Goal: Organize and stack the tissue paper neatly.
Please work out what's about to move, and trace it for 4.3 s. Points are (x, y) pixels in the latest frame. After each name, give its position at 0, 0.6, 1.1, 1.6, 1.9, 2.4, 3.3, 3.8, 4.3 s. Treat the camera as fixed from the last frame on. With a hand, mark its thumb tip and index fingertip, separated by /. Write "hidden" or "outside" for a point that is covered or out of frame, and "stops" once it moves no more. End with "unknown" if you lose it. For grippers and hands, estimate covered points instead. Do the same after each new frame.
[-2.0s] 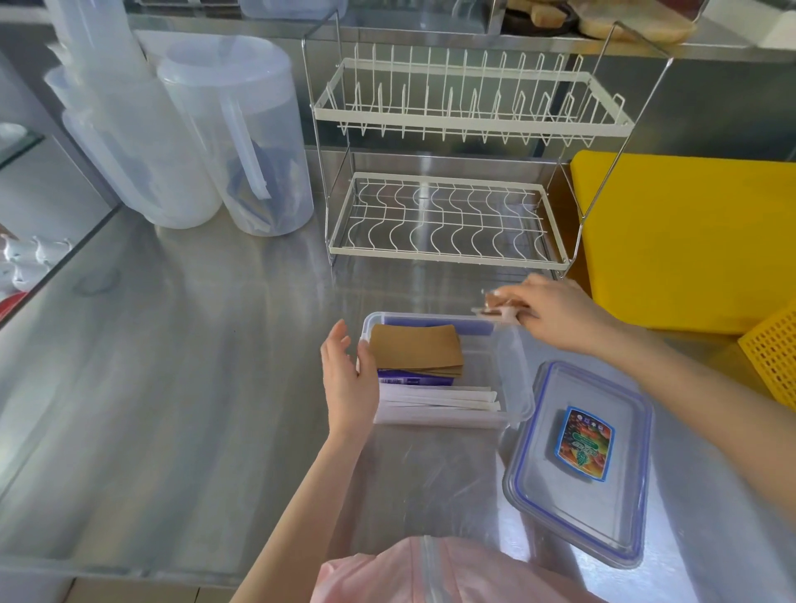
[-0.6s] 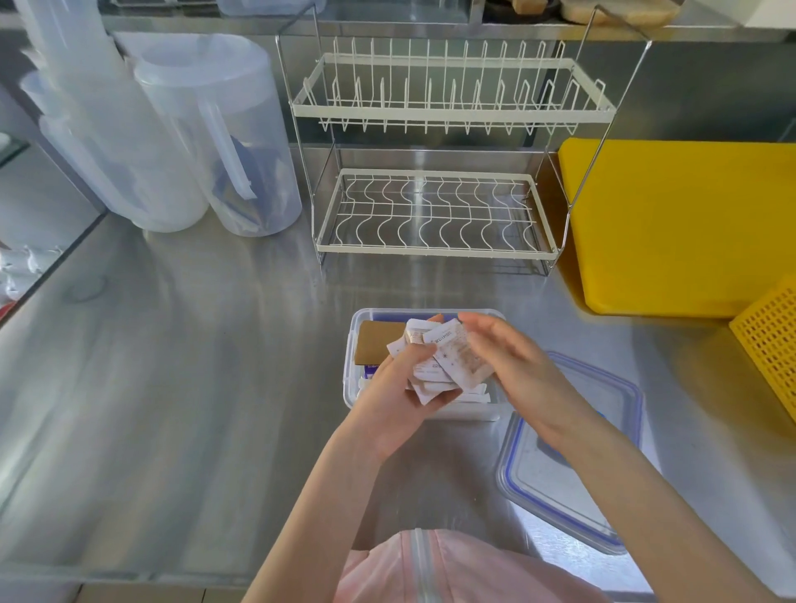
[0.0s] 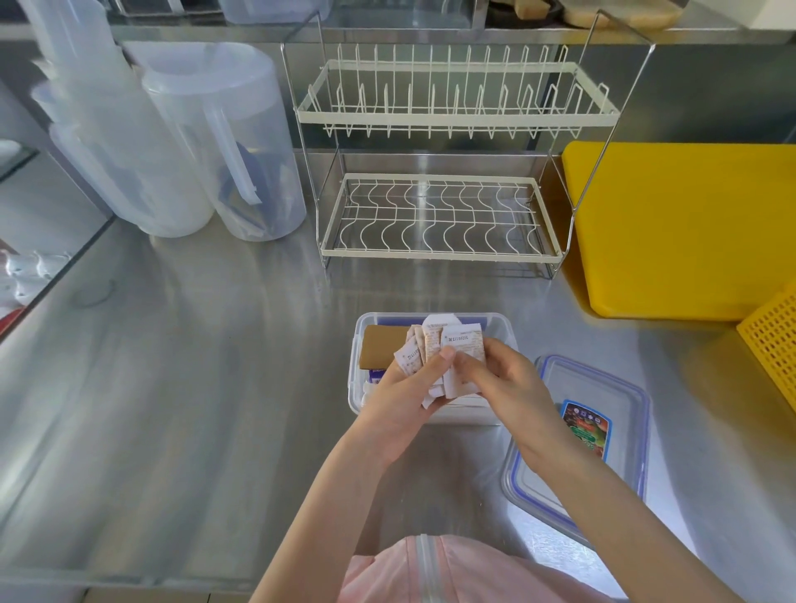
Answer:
bunch of small white tissue packets: (440, 356) (444, 367) (438, 369) (458, 363) (464, 359) (486, 342) (477, 354) stops
left hand: (451, 351)/(468, 338) (434, 339)/(455, 328) (466, 379)/(472, 351) (486, 393)/(476, 347) (477, 357)/(481, 334) (474, 349)/(464, 323) (352, 363)/(358, 351) (351, 363)/(359, 356) (353, 361)/(357, 349)
right hand: (455, 349)/(449, 345) (455, 359)/(450, 347) (444, 342)/(460, 302) (438, 350)/(419, 340) (470, 354)/(456, 319) (483, 331)/(480, 317) (473, 332)/(466, 313) (477, 365)/(466, 336) (480, 357)/(464, 325)

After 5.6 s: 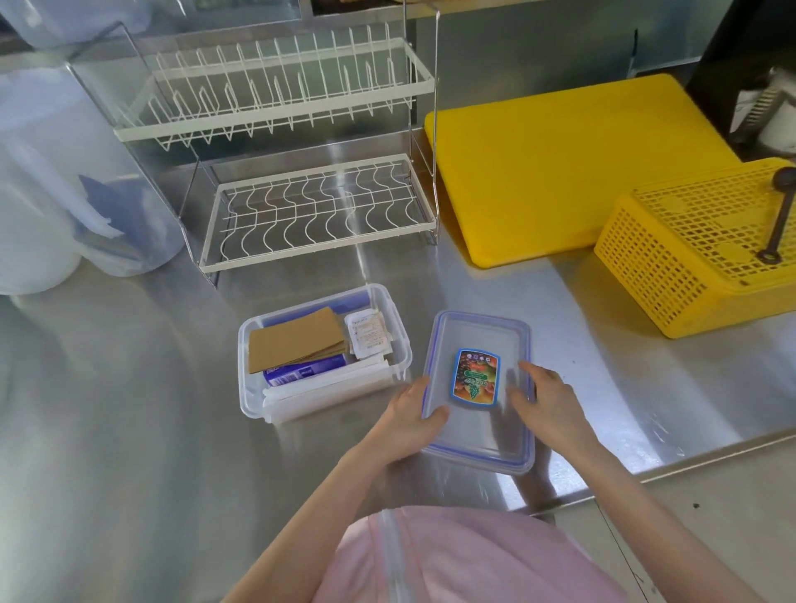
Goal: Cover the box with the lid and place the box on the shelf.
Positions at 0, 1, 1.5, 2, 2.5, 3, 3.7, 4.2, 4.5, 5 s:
clear plastic lid with blue rim and colorful label: (476, 387) (372, 310) (317, 335) (315, 342) (318, 341) (319, 343) (321, 342) (323, 351) (326, 343) (324, 318)
clear rectangular plastic storage box: (325, 352) (325, 352) (325, 352) (325, 352) (325, 352) (325, 352) (328, 352) (328, 363) (333, 358) (332, 335)
left hand: (445, 405)/(445, 377) (284, 316)/(300, 315) (235, 361)/(239, 368) (239, 372)/(244, 379) (245, 351)/(228, 340) (244, 354)/(251, 361) (243, 353)/(251, 358) (251, 333)/(260, 348) (251, 320)/(257, 333) (253, 312)/(255, 320)
right hand: (511, 383)/(519, 359) (393, 258)/(386, 241) (302, 288)/(287, 284) (297, 302)/(289, 297) (360, 293)/(362, 269) (338, 271)/(361, 298) (334, 274)/(342, 285) (343, 297)/(364, 304) (365, 304)/(378, 304) (379, 296)/(393, 313)

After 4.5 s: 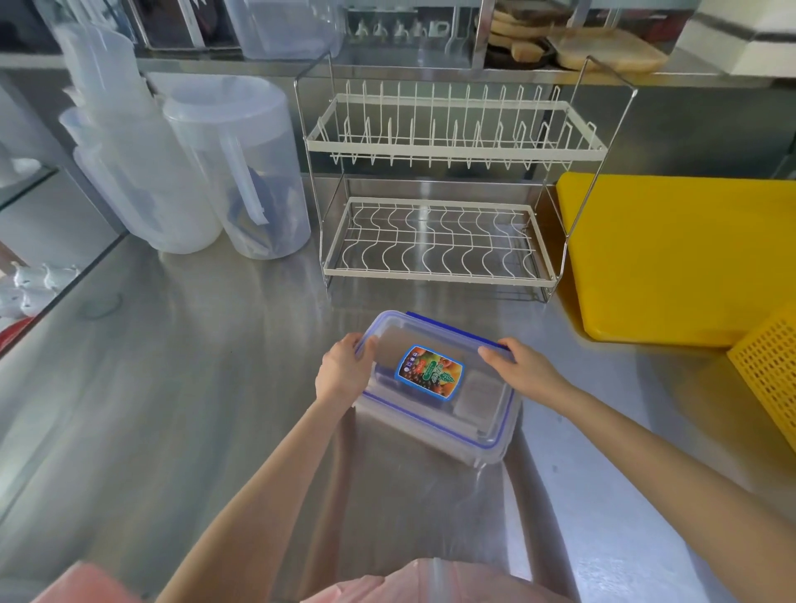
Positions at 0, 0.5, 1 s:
clear plastic lid with blue rim and colorful label: (433, 374) (437, 349) (445, 315)
clear rectangular plastic storage box: (434, 390) (438, 368) (445, 333)
left hand: (370, 333)/(367, 344) (371, 325)/(366, 332) (381, 297)/(373, 303)
right hand: (478, 346)/(486, 349) (495, 343)/(503, 362) (504, 304)/(502, 317)

